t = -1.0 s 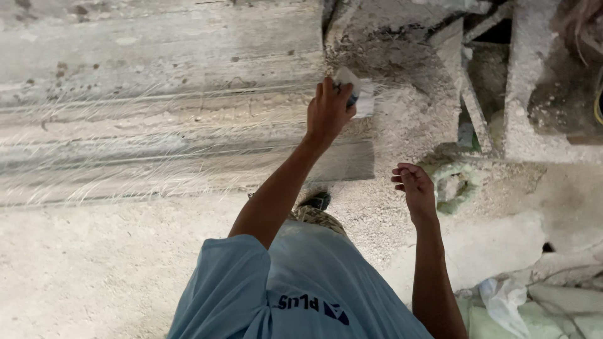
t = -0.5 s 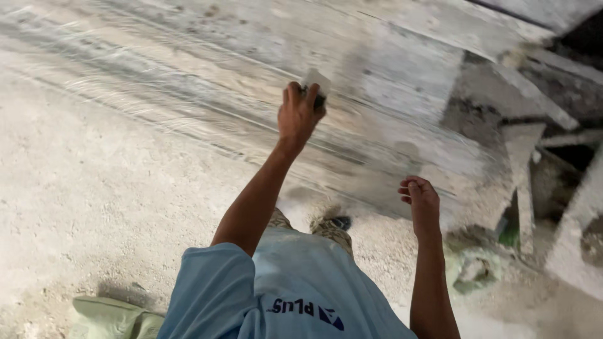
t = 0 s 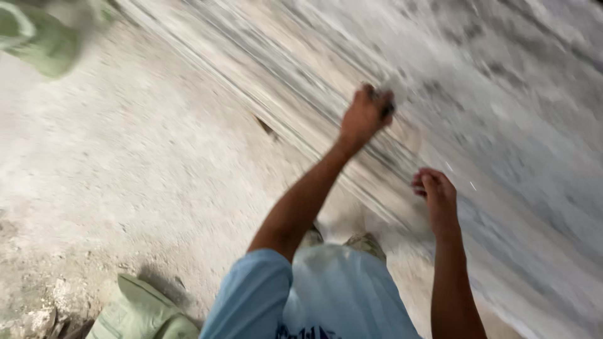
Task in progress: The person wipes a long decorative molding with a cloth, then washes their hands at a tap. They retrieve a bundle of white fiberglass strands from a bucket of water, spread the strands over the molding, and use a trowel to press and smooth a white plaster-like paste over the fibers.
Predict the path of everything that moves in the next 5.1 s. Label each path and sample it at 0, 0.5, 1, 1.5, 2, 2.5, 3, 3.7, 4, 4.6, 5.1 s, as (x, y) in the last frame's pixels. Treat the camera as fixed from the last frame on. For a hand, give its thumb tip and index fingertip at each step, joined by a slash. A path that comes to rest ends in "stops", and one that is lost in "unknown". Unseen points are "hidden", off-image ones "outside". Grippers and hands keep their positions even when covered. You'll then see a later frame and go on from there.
plaster scoop with black handle: (384, 96) (272, 4) outside outside outside outside outside outside outside outside (206, 24)
left hand: (391, 113)/(392, 87) (275, 29)/outside outside outside outside outside outside outside outside outside (199, 14)/(204, 3)
right hand: (428, 173)/(421, 169) (320, 77)/(317, 76) outside outside outside outside (165, 30)/(169, 29) (144, 55)/(148, 52) (135, 61)/(140, 58) (151, 96)/(157, 93) (234, 186)/(239, 182)

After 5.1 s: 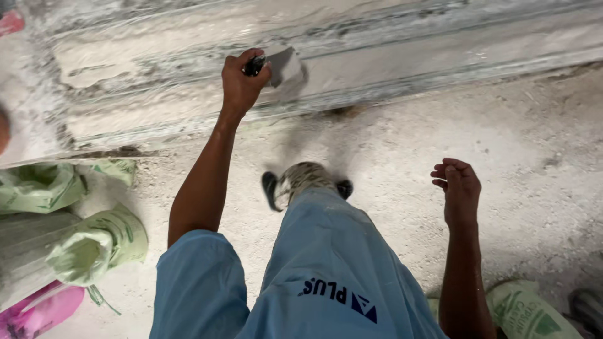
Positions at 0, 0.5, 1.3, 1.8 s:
plaster scoop with black handle: (280, 68) (458, 39) outside outside
left hand: (269, 66)/(260, 52) (451, 37)/(447, 17) outside outside
right hand: (449, 166)/(445, 159) (576, 120)/(569, 114) outside outside

